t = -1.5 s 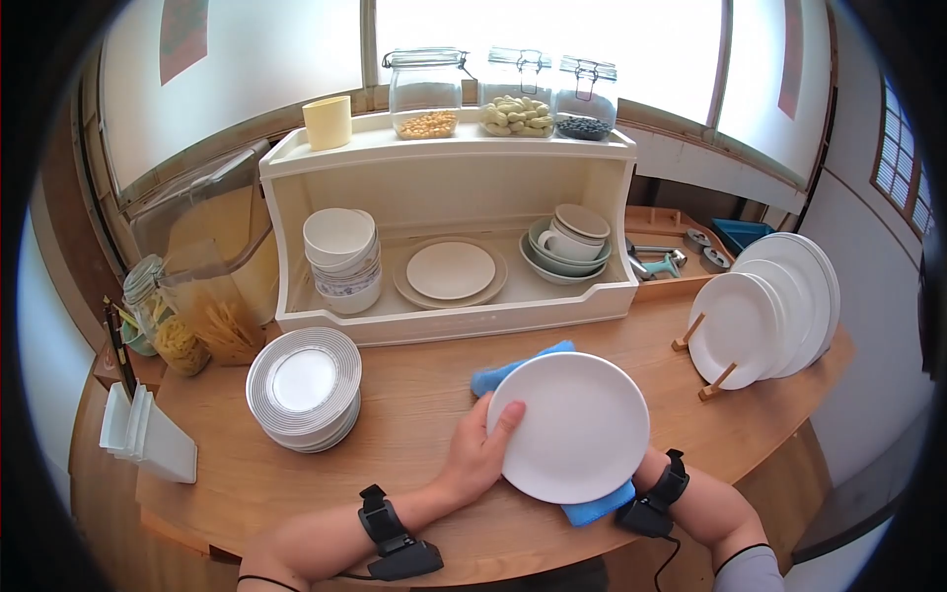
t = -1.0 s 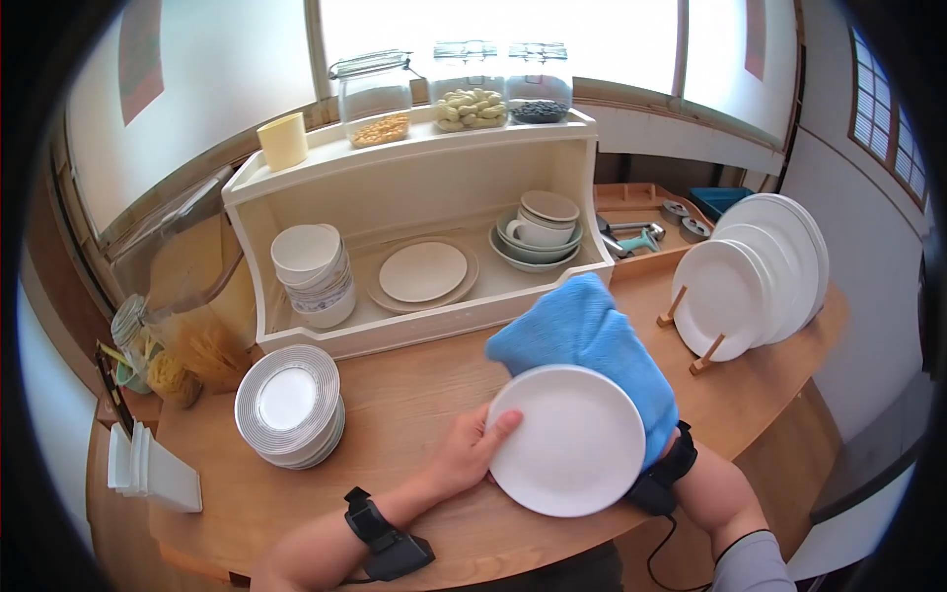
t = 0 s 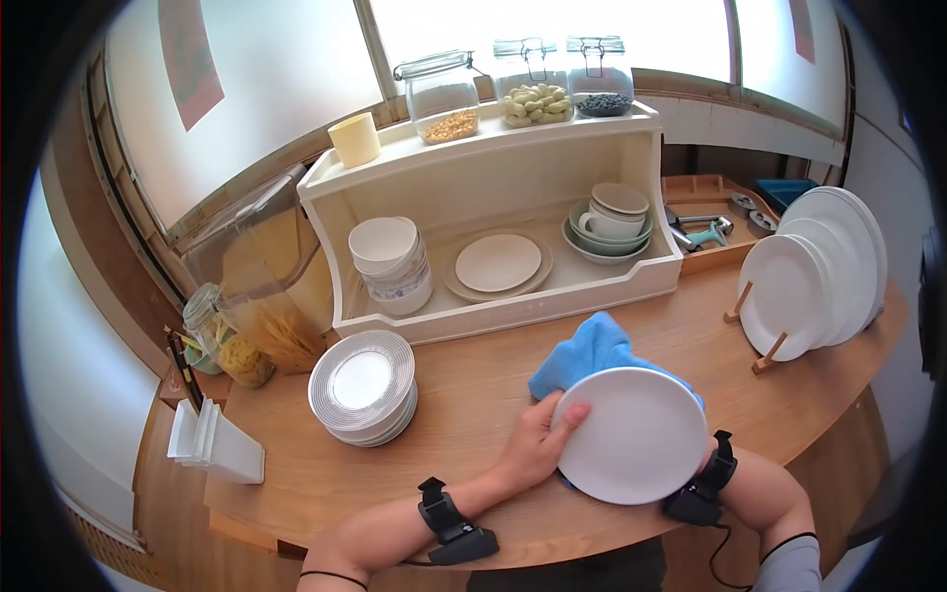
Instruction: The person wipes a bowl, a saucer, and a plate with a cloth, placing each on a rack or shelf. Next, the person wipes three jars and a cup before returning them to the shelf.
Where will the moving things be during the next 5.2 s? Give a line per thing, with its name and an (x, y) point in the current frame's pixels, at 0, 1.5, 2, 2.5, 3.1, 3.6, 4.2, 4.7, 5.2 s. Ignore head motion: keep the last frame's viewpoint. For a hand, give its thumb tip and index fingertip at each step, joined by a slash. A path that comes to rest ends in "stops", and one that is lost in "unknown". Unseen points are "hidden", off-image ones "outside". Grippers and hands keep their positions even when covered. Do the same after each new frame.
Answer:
blue cloth: (595, 352) (650, 375) (650, 375) (625, 388) (614, 408) (649, 363) (622, 376) (608, 380) (597, 357)
plain white plate: (629, 435) (339, 361) (343, 368) (352, 369) stops
small white saucer: (497, 262) (497, 262) (497, 262) (497, 262) (500, 255) (536, 261) (585, 367) (576, 345) (590, 367)
left hand: (584, 406)/(583, 418) (292, 340)/(307, 352) (313, 368)/(306, 401) (497, 281)/(474, 287) (508, 265)/(485, 254) (520, 276)/(508, 260) (580, 411)/(570, 363) (569, 415)/(560, 361) (574, 419)/(575, 370)
right hand: (632, 426)/(604, 398) (629, 341)/(620, 347) (632, 346)/(622, 355) (613, 359)/(607, 356) (612, 380)/(601, 364) (639, 334)/(631, 326) (640, 341)/(641, 319) (601, 418)/(589, 388) (598, 387)/(583, 356)

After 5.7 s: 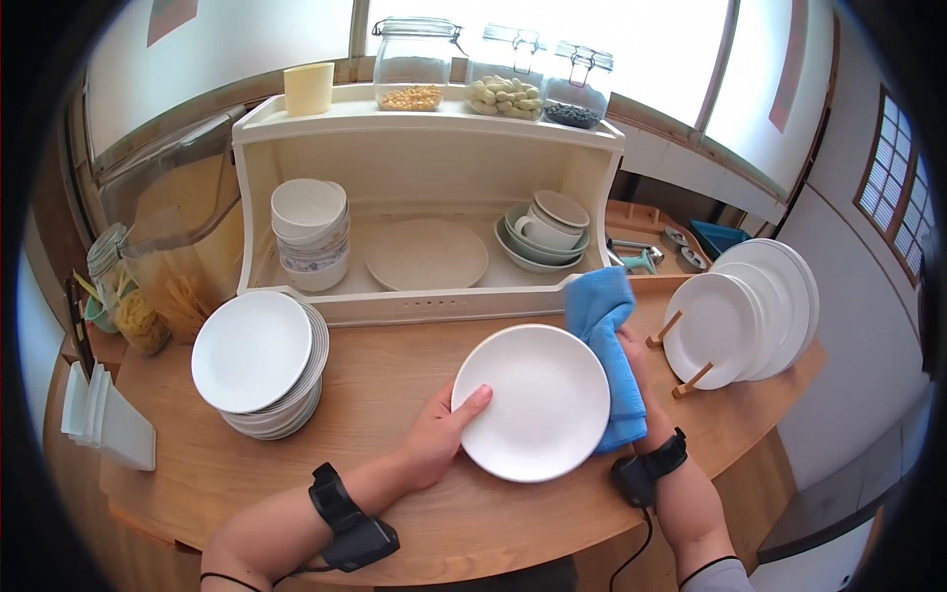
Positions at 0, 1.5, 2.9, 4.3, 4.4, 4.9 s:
blue cloth: (610, 340) (618, 358) (559, 390) (534, 407) stops
small white saucer: (531, 403) (543, 409) (218, 278) (248, 347) stops
large beige plate: (426, 255) (426, 255) (426, 255) (426, 255) (426, 255) (397, 249)
left hand: (489, 391)/(498, 374) (486, 383)/(499, 414) (170, 279)/(201, 298) (427, 256)/(400, 251) (423, 254)/(399, 243) (354, 246)/(347, 243)
right hand: (598, 335)/(585, 328) (532, 404)/(518, 376) (562, 355)/(544, 351) (536, 379)/(522, 366) stops

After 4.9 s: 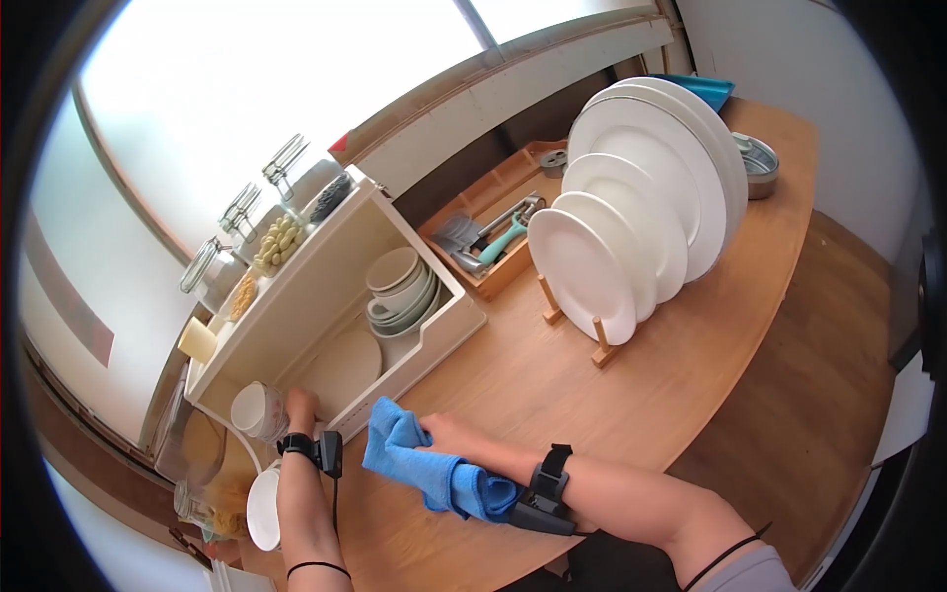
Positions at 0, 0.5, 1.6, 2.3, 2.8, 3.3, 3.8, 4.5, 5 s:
blue cloth: (432, 471) (431, 439) (375, 464) (383, 454) (481, 355) (363, 416) (453, 380) (472, 445) (482, 377)
large beige plate: (340, 373) (313, 383) (407, 431) (406, 442) (407, 446) (440, 476) (444, 467) (407, 445) (397, 443)
left hand: (310, 396)/(307, 395) (272, 421)/(273, 409) (417, 513)/(384, 468) (411, 510)/(375, 464) (348, 470)/(354, 451) (359, 477)/(382, 466) (362, 474)/(388, 464) (348, 465)/(362, 452) (361, 487)/(370, 460)
right hand: (406, 452)/(412, 438) (401, 418)/(407, 407) (386, 489)/(367, 476) (392, 488)/(368, 479) (477, 325)/(467, 326) (461, 427)/(451, 427) (447, 435)/(440, 441) (426, 455)/(420, 449) (472, 366)/(461, 349)

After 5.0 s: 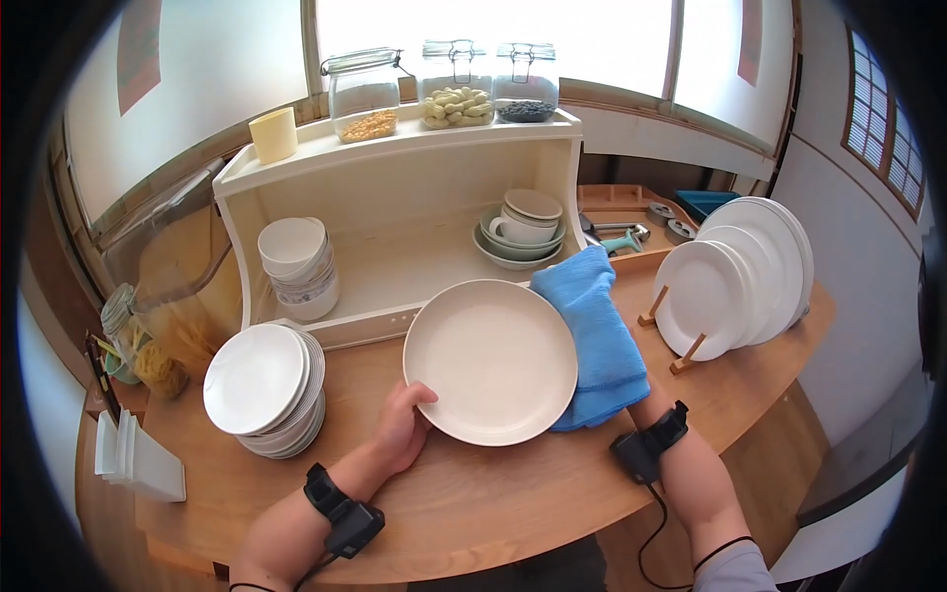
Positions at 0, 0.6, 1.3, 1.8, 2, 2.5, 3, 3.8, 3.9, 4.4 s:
blue cloth: (596, 337) (555, 348) (579, 369) (546, 398) (639, 341) (385, 363) (625, 400) (605, 352) (594, 393) (536, 436)
large beige plate: (490, 363) (499, 359) (514, 363) (510, 365) (507, 358) (490, 374) (519, 370) (512, 392) (497, 396) (428, 318)
left hand: (436, 395)/(450, 368) (453, 417)/(464, 365) (465, 430)/(463, 357) (454, 393)/(460, 370) (434, 371)/(449, 364) (418, 367)/(451, 377) (438, 367)/(466, 392) (447, 376)/(464, 390) (440, 373)/(460, 385) (408, 355)/(426, 358)
right hand: (599, 322)/(585, 305) (562, 326)/(565, 295) (573, 376)/(566, 357) (549, 418)/(529, 402) (665, 335)/(653, 325) (534, 374)/(514, 359) (504, 406)/(491, 386) (529, 392)/(527, 323) (516, 385)/(503, 341) (511, 378)/(492, 376)

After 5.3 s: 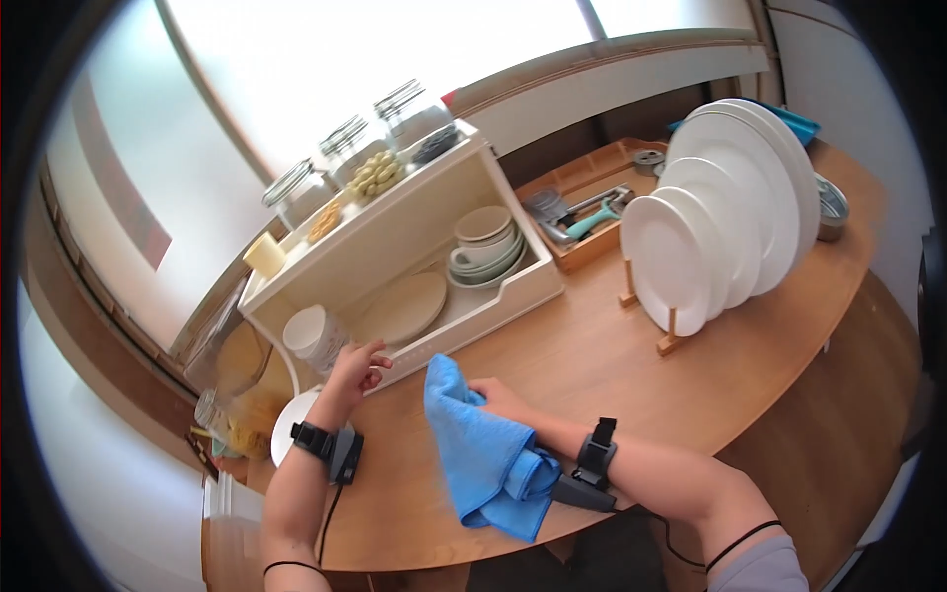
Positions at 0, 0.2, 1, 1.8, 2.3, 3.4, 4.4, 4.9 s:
blue cloth: (485, 451) (486, 453) (484, 447) (513, 387) (466, 394) (470, 407) (488, 484) (469, 503)
small white saucer: (293, 425) (293, 425) (282, 435) (447, 387) (451, 393) (451, 391) (431, 399) (467, 425)
left hand: (377, 339)/(384, 348) (309, 372)/(306, 378) (257, 438)/(265, 434) (418, 426)/(427, 386) (437, 438)/(434, 390) (426, 423)/(431, 396) (376, 408)/(399, 398) (399, 421)/(425, 414)
right hand: (450, 410)/(451, 404) (450, 411)/(451, 403) (454, 407)/(450, 400) (493, 349)/(499, 329) (463, 382)/(455, 354) (478, 418)/(465, 411) (461, 421)/(454, 406) (455, 416)/(445, 404)

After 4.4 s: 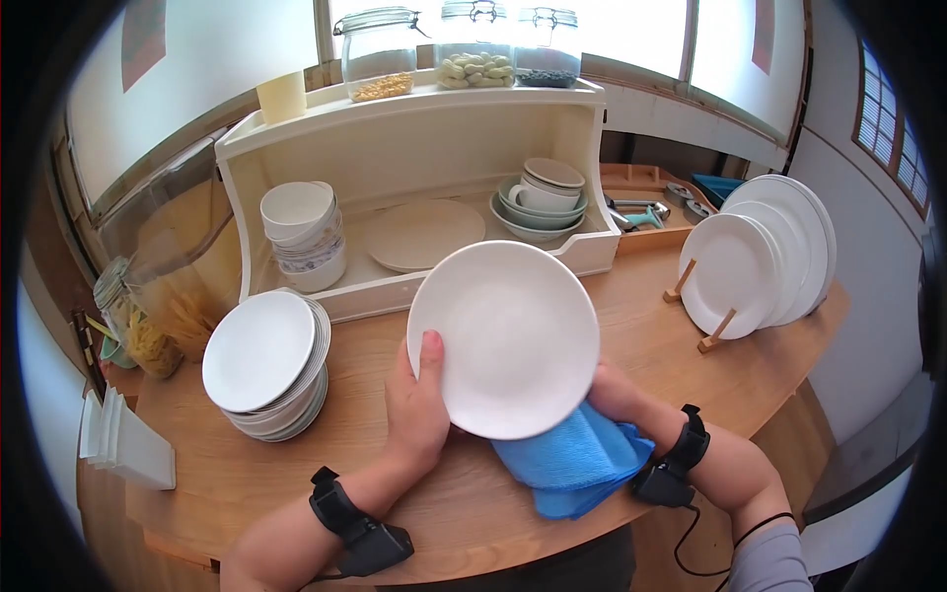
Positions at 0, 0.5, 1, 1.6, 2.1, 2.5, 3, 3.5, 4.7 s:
blue cloth: (574, 459) (560, 483) (565, 278) (556, 456) (553, 462) (553, 462) (550, 461) (546, 457) (591, 356)
plain white plate: (259, 349) (259, 349) (259, 349) (259, 349) (259, 349) (259, 349) (259, 349) (260, 347) (503, 363)
small white saucer: (503, 339) (560, 378) (547, 390) (444, 266) (420, 218) (412, 232) (422, 241) stops
left hand: (434, 332)/(452, 328) (488, 357)/(502, 356) (484, 360)/(497, 367) (400, 259)/(415, 276) (392, 201)/(393, 218) (389, 229)/(367, 243) (399, 233)/(361, 239) (233, 350)/(213, 351) (463, 393)/(467, 374)
right hand: (551, 373)/(532, 354) (563, 363)/(538, 346) (587, 335)/(568, 321) (536, 427)/(512, 423) (530, 427)/(502, 414) (529, 427)/(503, 416) (529, 429)/(505, 419) (531, 426)/(506, 417) (583, 310)/(571, 299)

